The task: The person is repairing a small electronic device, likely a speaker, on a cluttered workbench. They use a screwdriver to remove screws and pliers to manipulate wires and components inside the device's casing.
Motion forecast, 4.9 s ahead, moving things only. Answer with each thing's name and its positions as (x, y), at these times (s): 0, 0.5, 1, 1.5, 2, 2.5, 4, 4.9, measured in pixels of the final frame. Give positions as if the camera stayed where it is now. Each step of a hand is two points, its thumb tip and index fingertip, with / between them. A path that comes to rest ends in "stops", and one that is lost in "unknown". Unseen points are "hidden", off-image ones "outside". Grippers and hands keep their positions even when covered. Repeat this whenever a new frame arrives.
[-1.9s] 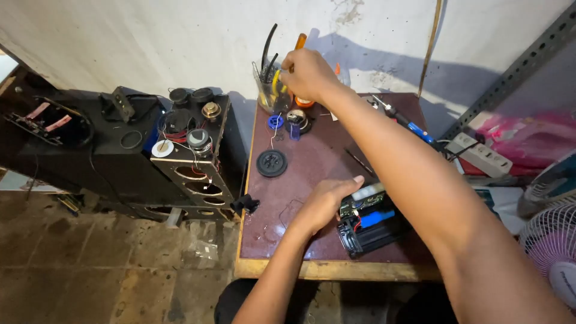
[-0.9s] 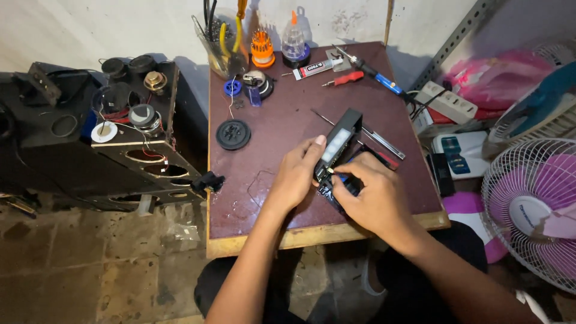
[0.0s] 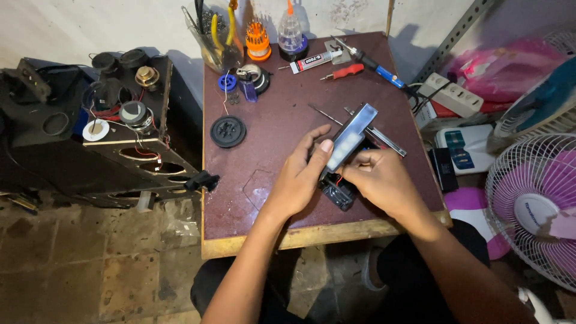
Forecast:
left hand: (328, 140)/(330, 124) (331, 143)/(328, 127) (327, 143)/(323, 125) (329, 145)/(322, 123) (327, 143)/(322, 123) (326, 143)/(323, 125) (325, 143)/(314, 129) (324, 139)/(317, 129)
right hand: (336, 166)/(342, 176) (338, 167)/(344, 173) (339, 172)/(335, 171) (341, 170)/(339, 174) (342, 176)/(338, 175) (342, 176)/(339, 171) (343, 169)/(341, 170) (340, 167)/(342, 169)

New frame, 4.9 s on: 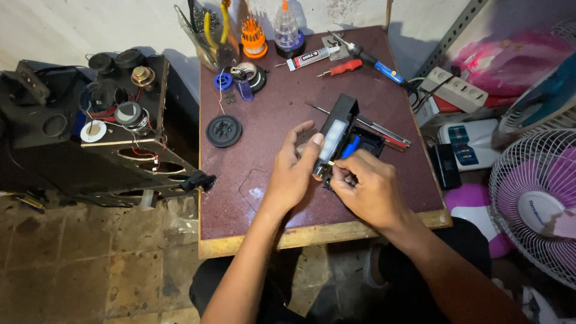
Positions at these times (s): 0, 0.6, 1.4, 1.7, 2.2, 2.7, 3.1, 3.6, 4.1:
left hand: (319, 138)/(313, 128) (319, 139)/(315, 128) (319, 140)/(311, 123) (325, 145)/(313, 121) (328, 149)/(315, 120) (320, 145)/(313, 122) (326, 146)/(315, 121) stops

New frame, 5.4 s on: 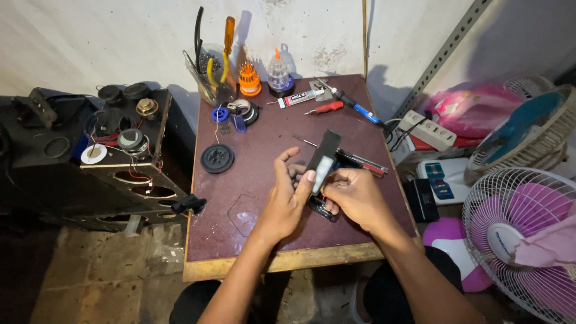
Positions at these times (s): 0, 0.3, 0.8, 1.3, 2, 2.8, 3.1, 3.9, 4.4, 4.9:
black speaker casing half with white buttons: (322, 163) (319, 162) (320, 163) (320, 160) (324, 163) (314, 156) (313, 159) (311, 164) stops
left hand: (310, 176)/(297, 152) (305, 171)/(296, 151) (306, 174)/(295, 152) (305, 171)/(295, 153) (312, 176)/(296, 155) (297, 164)/(288, 154) (302, 163)/(293, 158) (310, 169)/(302, 166) (310, 169)/(303, 168) (309, 168)/(295, 163)

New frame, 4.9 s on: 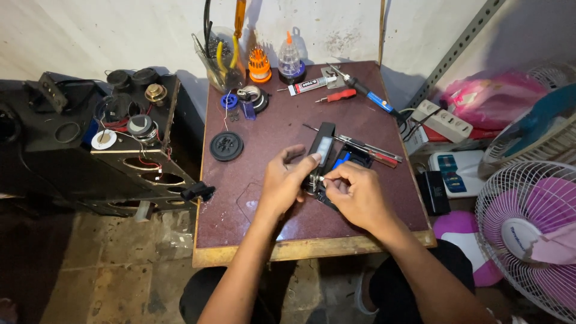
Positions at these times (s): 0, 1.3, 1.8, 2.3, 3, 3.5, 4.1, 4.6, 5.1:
left hand: (321, 157)/(306, 152) (319, 185)/(310, 145) stops

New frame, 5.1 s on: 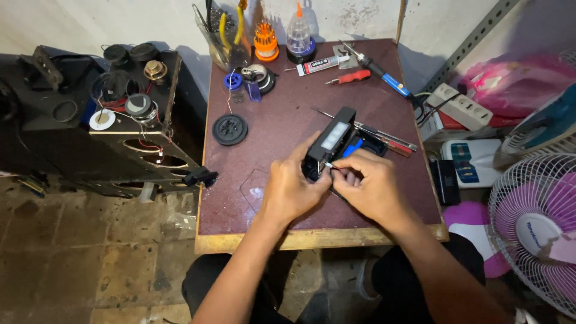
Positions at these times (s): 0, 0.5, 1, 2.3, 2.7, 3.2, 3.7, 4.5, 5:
right hand: (337, 170)/(333, 166) (336, 171)/(335, 162) (343, 171)/(336, 172) (335, 167)/(333, 157) (333, 167)/(332, 164) (331, 172)/(340, 176) stops

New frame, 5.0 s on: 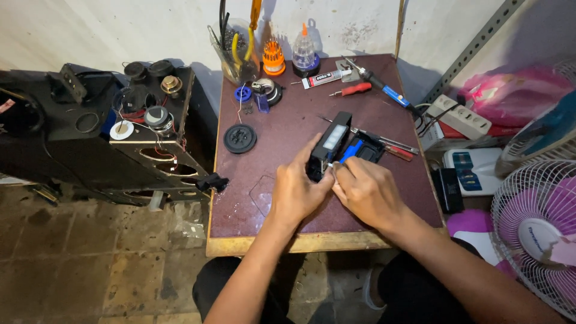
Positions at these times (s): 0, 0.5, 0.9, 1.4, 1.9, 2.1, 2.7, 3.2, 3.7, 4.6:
yellow-handled pliers: (242, 53) (242, 53) (242, 53) (242, 53) (243, 54) (243, 50) (232, 35) (236, 6) (383, 105) (405, 204)
right hand: (332, 177)/(345, 181) (332, 172)/(339, 173) (341, 166)/(343, 155) (265, 28)/(250, 47) (264, 43)/(248, 35) (258, 26)/(245, 28) outside outside (428, 103)/(422, 90) (450, 207)/(442, 195)

